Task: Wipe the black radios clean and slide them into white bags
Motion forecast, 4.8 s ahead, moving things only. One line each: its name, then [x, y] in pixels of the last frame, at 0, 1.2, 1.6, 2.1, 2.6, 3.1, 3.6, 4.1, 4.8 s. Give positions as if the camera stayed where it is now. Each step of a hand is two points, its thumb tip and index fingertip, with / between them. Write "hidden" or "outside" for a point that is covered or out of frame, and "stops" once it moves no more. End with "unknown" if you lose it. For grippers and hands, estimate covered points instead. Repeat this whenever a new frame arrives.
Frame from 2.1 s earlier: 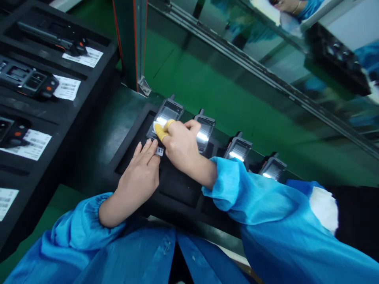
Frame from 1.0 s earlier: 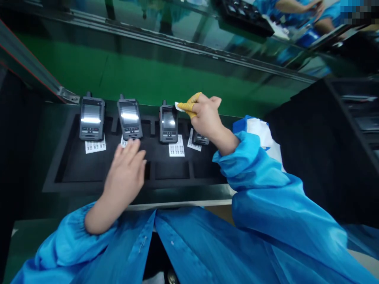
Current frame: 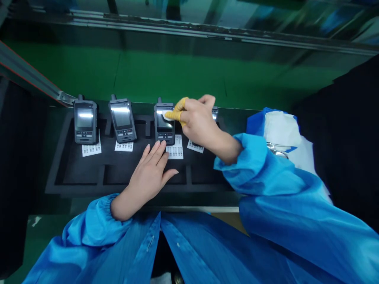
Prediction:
small white wipe: [166, 115] [240, 160] [126, 110] [125, 131] [198, 136] [274, 183] [230, 126] [205, 115] [249, 174]
left hand: [175, 168]/[170, 154] [174, 170]/[165, 154] [144, 162]/[134, 147] [145, 163]/[136, 147] [144, 163]/[137, 152] [140, 164]/[136, 150] [207, 174]/[203, 153] stops
right hand: [180, 117]/[166, 123] [252, 170]/[240, 162] [137, 111]/[130, 115] [132, 134]/[131, 140] [206, 143]/[194, 141] [288, 200]/[271, 194] [247, 133]/[227, 126] [217, 119]/[203, 125] [264, 187]/[249, 185]

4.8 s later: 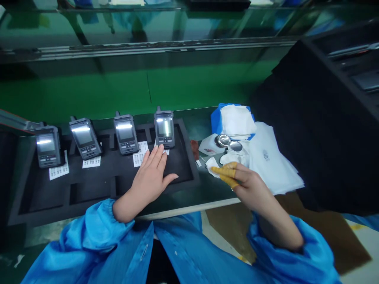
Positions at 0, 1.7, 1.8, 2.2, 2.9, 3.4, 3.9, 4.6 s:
black radio: [165, 129] [165, 129] [165, 129] [165, 124] [185, 105] [186, 111] [175, 112] [158, 113]
white bag with recycling logo: hidden [204, 163] [160, 172] [122, 197] [126, 187] [141, 183] [138, 185] [141, 189]
left hand: [175, 173]/[167, 153] [217, 167]/[198, 140] [146, 147]/[147, 155] [115, 154]/[116, 172] [133, 149]/[125, 165] [137, 155]/[129, 169] [137, 157]/[134, 164] [149, 177]/[143, 167]
right hand: [225, 176]/[213, 178] [196, 163]/[185, 154] [163, 148]/[163, 144] [150, 102]/[155, 101] [199, 17]/[202, 42] [217, 34]/[206, 62] unknown

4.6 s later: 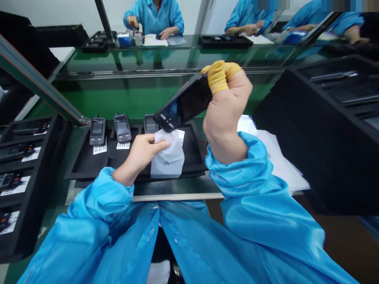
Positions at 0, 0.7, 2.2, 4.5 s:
black radio: [185, 103] [190, 116] [190, 114] [180, 131]
white bag with recycling logo: [167, 155] [163, 158] [166, 161] [183, 127]
left hand: [174, 143]/[168, 142] [168, 139]/[160, 151] [171, 145]/[158, 140] [181, 125]/[178, 111]
right hand: [212, 57]/[203, 72] [206, 74]/[200, 87] [222, 74]/[213, 92] unknown

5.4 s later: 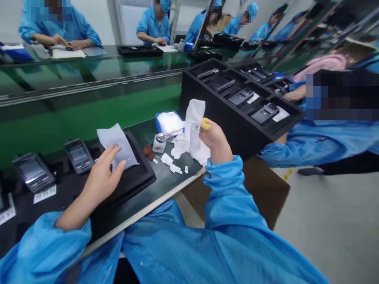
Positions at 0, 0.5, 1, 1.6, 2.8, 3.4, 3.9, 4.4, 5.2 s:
black radio: [79, 156] [79, 156] [89, 154] [52, 135] [61, 147] [80, 146] [90, 158] [83, 149] [82, 169]
white bag with recycling logo: [194, 126] [118, 174] [96, 195] [94, 197] [92, 194] [90, 190] [88, 186] [77, 151] [85, 169]
left hand: [126, 160]/[122, 148] [81, 160]/[94, 155] [68, 188]/[76, 193] [59, 190]/[63, 199] [64, 192]/[63, 191] [47, 191]/[61, 174] [36, 167]/[56, 167] outside/[25, 146] unknown
right hand: [196, 123]/[194, 124] [99, 181]/[104, 175] [67, 142]/[72, 145] [26, 100]/[33, 99] [17, 114]/[28, 116] [21, 124]/[20, 128] [25, 140]/[34, 141] [40, 132]/[54, 122] [201, 119]/[200, 116]

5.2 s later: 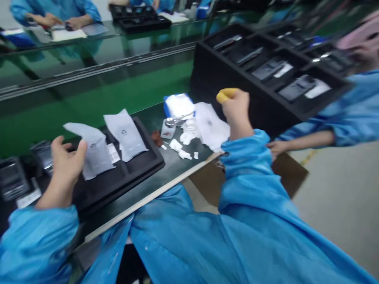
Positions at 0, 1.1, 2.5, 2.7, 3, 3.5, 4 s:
black radio: [44, 156] [44, 156] [44, 156] [47, 166] [15, 163] hidden hidden
white bag with recycling logo: hidden [120, 148] [36, 198] [24, 203] [18, 208] [30, 204] [20, 205]
right hand: [217, 100]/[216, 96] [111, 151]/[118, 150] [38, 143]/[45, 140] [29, 150]/[38, 144] [20, 133]/[29, 133] unknown

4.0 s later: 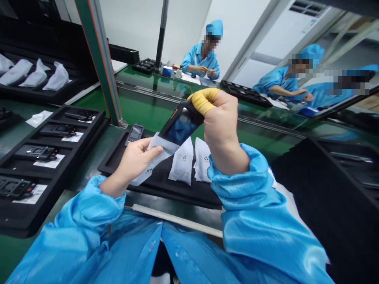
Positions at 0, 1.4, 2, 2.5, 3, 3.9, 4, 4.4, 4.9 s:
black radio: [181, 126] [158, 152] [158, 151] [158, 151] hidden hidden hidden hidden hidden
white bag with recycling logo: [153, 156] [155, 149] [152, 147] stops
white bag with recycling logo: hidden hidden [285, 213] [350, 179] [169, 153] [127, 151] [125, 160] [113, 163] [105, 166]
left hand: [168, 146]/[164, 147] [168, 124]/[161, 132] [195, 172]/[190, 153] [211, 178]/[205, 160] [169, 160]/[177, 151] [99, 145]/[126, 159] [123, 152]/[135, 144] [123, 154]/[124, 160] [109, 157]/[110, 161]
right hand: [191, 94]/[190, 103] [327, 173]/[329, 163] [285, 214]/[288, 214] [344, 193]/[349, 187] [181, 162]/[181, 165] [129, 137]/[137, 137] [124, 139]/[126, 140] [137, 126]/[137, 122] [134, 122]/[139, 122]

